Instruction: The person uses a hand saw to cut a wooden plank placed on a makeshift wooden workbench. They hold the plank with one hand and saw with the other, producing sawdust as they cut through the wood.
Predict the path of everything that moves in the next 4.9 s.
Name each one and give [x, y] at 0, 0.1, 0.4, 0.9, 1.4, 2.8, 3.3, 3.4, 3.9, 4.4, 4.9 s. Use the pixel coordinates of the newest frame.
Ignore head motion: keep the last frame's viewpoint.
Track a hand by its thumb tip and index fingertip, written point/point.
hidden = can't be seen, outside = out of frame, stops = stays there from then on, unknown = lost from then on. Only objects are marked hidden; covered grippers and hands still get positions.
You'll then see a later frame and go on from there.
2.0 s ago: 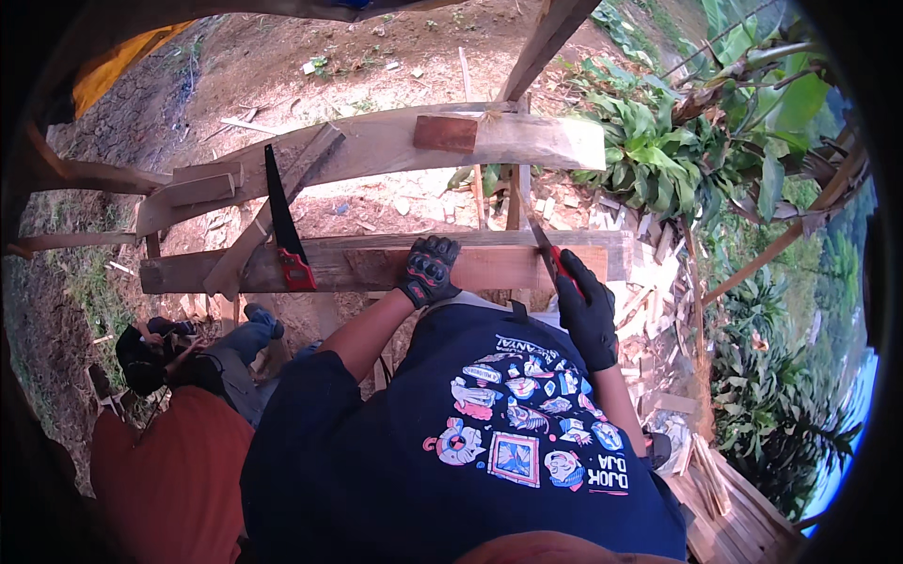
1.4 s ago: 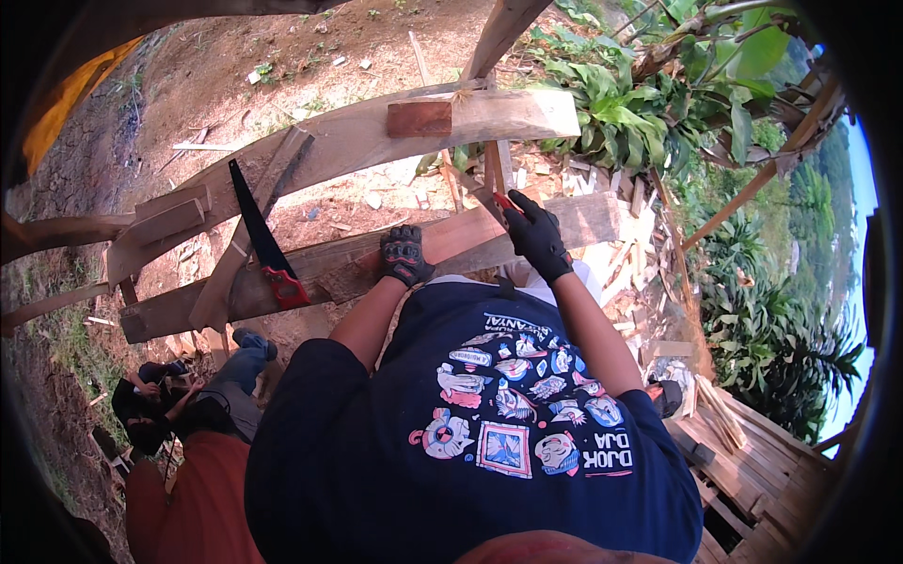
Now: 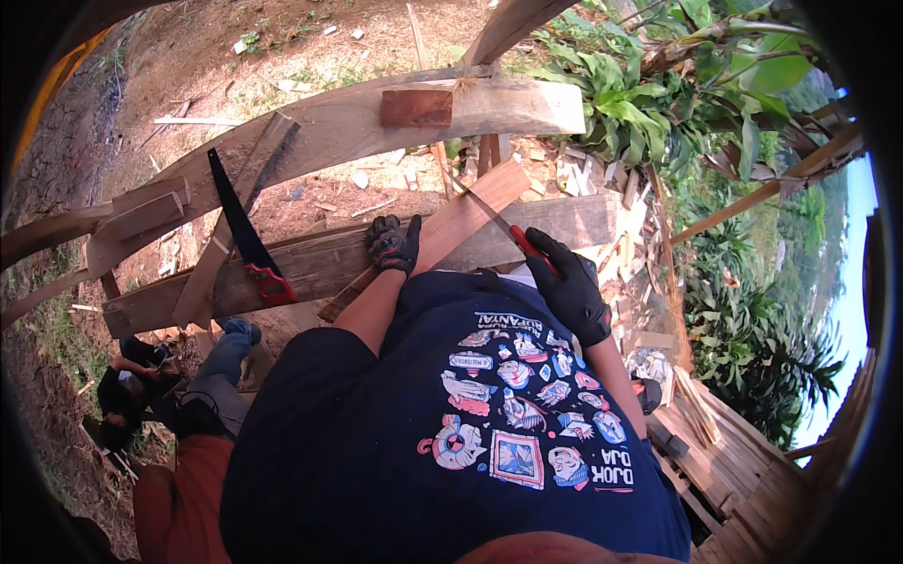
red-handled hand saw: [504, 226] [507, 226] [505, 232] [514, 228] [497, 203] [465, 190] [522, 235] [523, 238] [458, 176] [527, 251] [480, 208]
left hand: [419, 221]/[396, 222] [416, 222]/[394, 218] [417, 228]/[398, 226] [440, 208]/[428, 222] [437, 208]/[429, 224] [437, 211]/[427, 224] [446, 214]/[435, 221] [448, 214]/[437, 219] [447, 214]/[437, 215] [444, 213]/[434, 218] [445, 215]/[433, 222]
right hand: [532, 260]/[533, 234] [537, 262]/[537, 239] [537, 277]/[537, 248] [556, 273]/[554, 247] [532, 229]/[529, 209] [486, 225]/[487, 204] [565, 281]/[563, 255] [564, 287]/[565, 258] [471, 187]/[473, 179] [572, 306]/[569, 283] [472, 248]/[471, 224]

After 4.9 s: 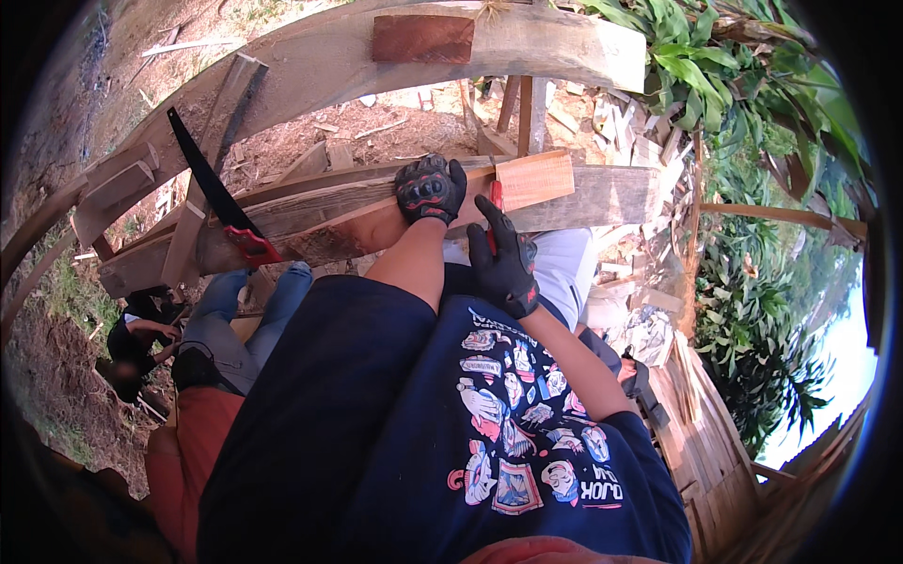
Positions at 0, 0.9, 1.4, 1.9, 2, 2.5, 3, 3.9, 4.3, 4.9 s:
red-handled hand saw: [495, 178] [489, 149] [494, 163] [485, 152] [498, 175] [557, 232] [552, 255] [487, 136] [477, 128] [494, 142]
reddish-brown wooden plank: [430, 207] [439, 191] [440, 196] [440, 197] [442, 196] [448, 200] [448, 199] [437, 206] [437, 204] [454, 193]
left hand: [454, 164]/[439, 169] [446, 145]/[439, 157] [445, 155]/[439, 164] [448, 156]/[440, 166] [447, 155]/[440, 164] [456, 161]/[446, 170] [457, 160]/[447, 168] [456, 159]/[447, 167] [457, 159]/[448, 168] [428, 211]/[407, 164]
right hand: [479, 230]/[481, 197] [511, 203]/[518, 174] [516, 213]/[522, 181] [501, 189]/[506, 168] [521, 234]/[522, 200] [576, 304]/[581, 267] [578, 324]/[585, 292] [499, 164]/[502, 147] [493, 155]/[495, 139] [500, 176]/[508, 144]

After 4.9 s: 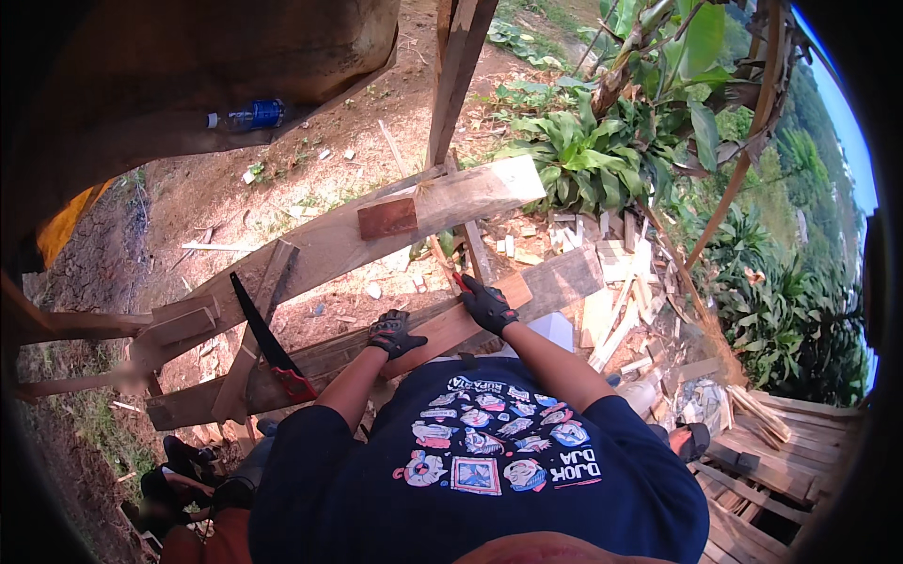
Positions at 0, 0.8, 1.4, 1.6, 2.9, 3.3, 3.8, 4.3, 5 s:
red-handled hand saw: [451, 274] [490, 287] [490, 326] [485, 322] [467, 301] [467, 301] [459, 296] [461, 298] [436, 286]
reddish-brown wooden plank: [443, 327] [420, 339] [418, 338] [419, 337] [431, 338] stops
left hand: [425, 343]/[405, 315] [436, 348]/[425, 331] [434, 345]/[417, 330] [441, 338]/[424, 316] [451, 335]/[438, 316] [450, 336]/[438, 319] [451, 334]/[437, 317] [453, 338]/[438, 319] [455, 341]/[442, 322]
right hand: [462, 294]/[463, 273] [509, 308]/[510, 288] [518, 359]/[517, 327] [518, 356]/[517, 324] [503, 328]/[495, 306] [499, 330]/[492, 308] [486, 337]/[490, 301] [488, 331]/[480, 302] [464, 306]/[455, 284]

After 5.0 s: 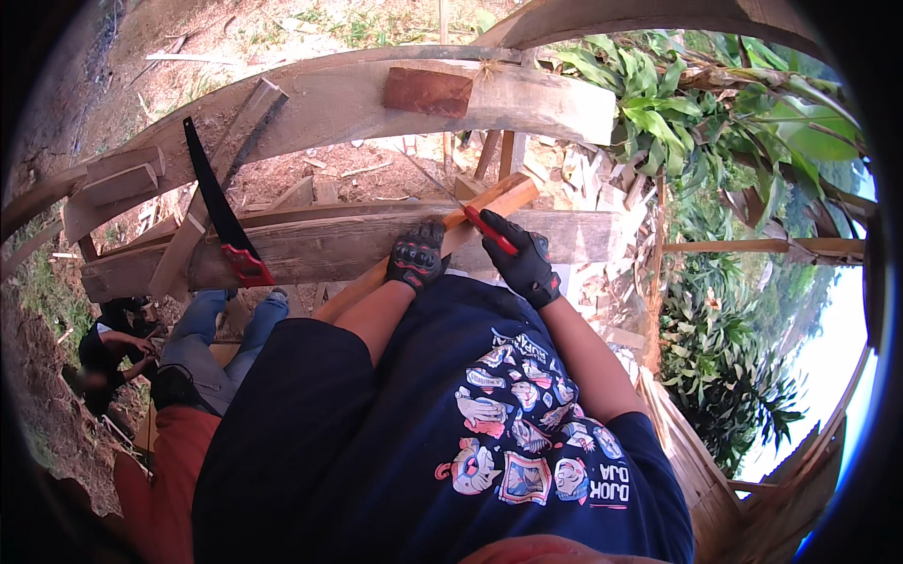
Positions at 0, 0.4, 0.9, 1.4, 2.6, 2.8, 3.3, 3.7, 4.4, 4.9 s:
red-handled hand saw: [460, 204] [447, 191] [493, 256] [515, 273] [500, 249] [517, 273] [514, 261] [471, 215] [469, 215] [470, 224]
reddish-brown wooden plank: [422, 248] [419, 245] [427, 243] [430, 238] [427, 239] [427, 239] [428, 241] [427, 243] [427, 235] [426, 227]
left hand: [446, 254]/[438, 226] [446, 249]/[435, 219] [447, 247]/[435, 221] [445, 246]/[437, 219] [446, 246]/[435, 220] [446, 246]/[434, 220] [447, 247]/[435, 220] [448, 252]/[438, 224] [443, 245]/[431, 219] [438, 235]/[424, 220]
right hand: [485, 244]/[484, 212] [451, 224]/[458, 197] [525, 308]/[531, 269] [542, 339]/[547, 298] [525, 304]/[528, 262] [545, 346]/[550, 302] [546, 315]/[548, 276] [498, 257]/[497, 226] [482, 257]/[484, 226] [483, 264]/[485, 231]

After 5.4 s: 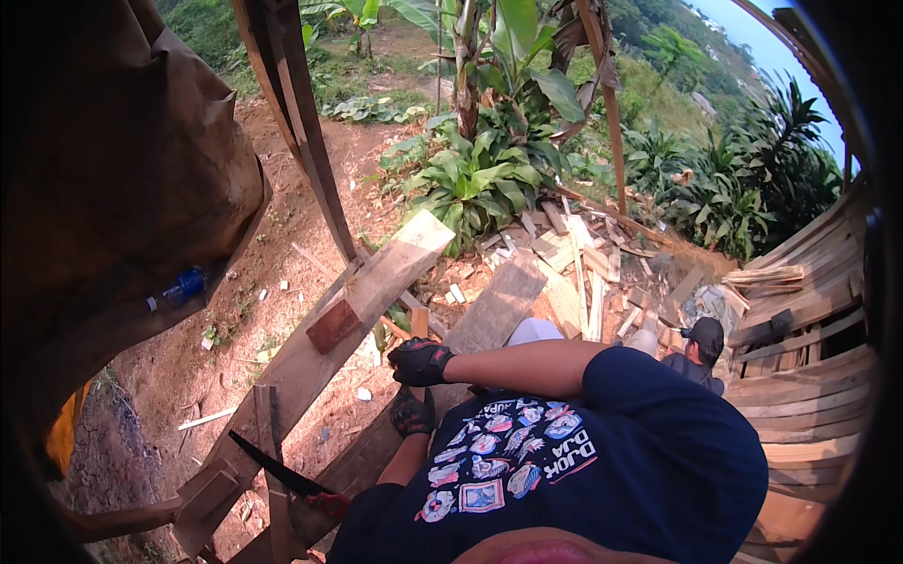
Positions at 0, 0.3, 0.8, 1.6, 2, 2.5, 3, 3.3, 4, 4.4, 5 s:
red-handled hand saw: [392, 364] [401, 365] [421, 366] [435, 369] [449, 367] [437, 364] [416, 362] [397, 359] [444, 365] [435, 359] [429, 350]
reddish-brown wooden plank: [418, 391] [419, 388] [425, 420] [430, 417] [429, 413] [431, 414] [432, 416] [433, 420] [432, 414] stops
left hand: [424, 390]/[407, 387] [426, 386]/[414, 385] [441, 397]/[427, 385] [436, 396]/[432, 385] [437, 397]/[432, 386] [440, 399]/[435, 388] stops
right hand: [399, 377]/[398, 371] [424, 375]/[417, 362] [450, 376]/[441, 354] [468, 372]/[466, 353] [488, 372]/[482, 353] [471, 368]/[464, 351] [437, 369]/[435, 357] [410, 364]/[409, 355] [491, 374]/[478, 354] [470, 362]/[460, 345] [462, 354]/[450, 341]

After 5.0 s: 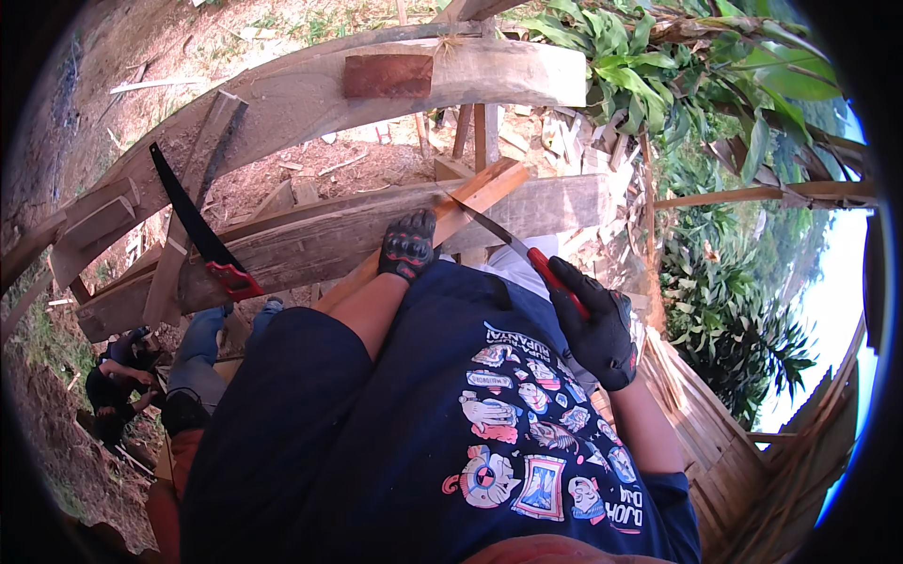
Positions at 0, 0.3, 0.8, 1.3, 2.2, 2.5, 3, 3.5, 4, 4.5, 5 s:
red-handled hand saw: [518, 247] [519, 243] [476, 222] [398, 170] [594, 262] [594, 286] [598, 293] [596, 287] [594, 285] [561, 299] [517, 289]
reddish-brown wooden plank: [416, 240] [417, 240] [412, 242] [406, 253] [406, 229] [408, 221] [401, 211] [402, 198] [404, 214] stops
left hand: [433, 239]/[430, 212] [433, 240]/[429, 215] [430, 241]/[427, 215] [431, 239]/[427, 214] [426, 233]/[416, 204] [426, 235]/[414, 204] [413, 230]/[400, 198] [414, 211]/[405, 187] [422, 240]/[411, 186] [419, 235]/[404, 193] [420, 232]/[399, 181]
right hand: [553, 297]/[550, 265] [547, 303]/[545, 269] [503, 268]/[497, 238] [406, 187]/[404, 176] [591, 312]/[605, 290] [591, 326]/[603, 308] [599, 320]/[603, 301] [600, 316]/[606, 297] [594, 318]/[600, 299] [558, 351]/[576, 322] [528, 342]/[541, 304]

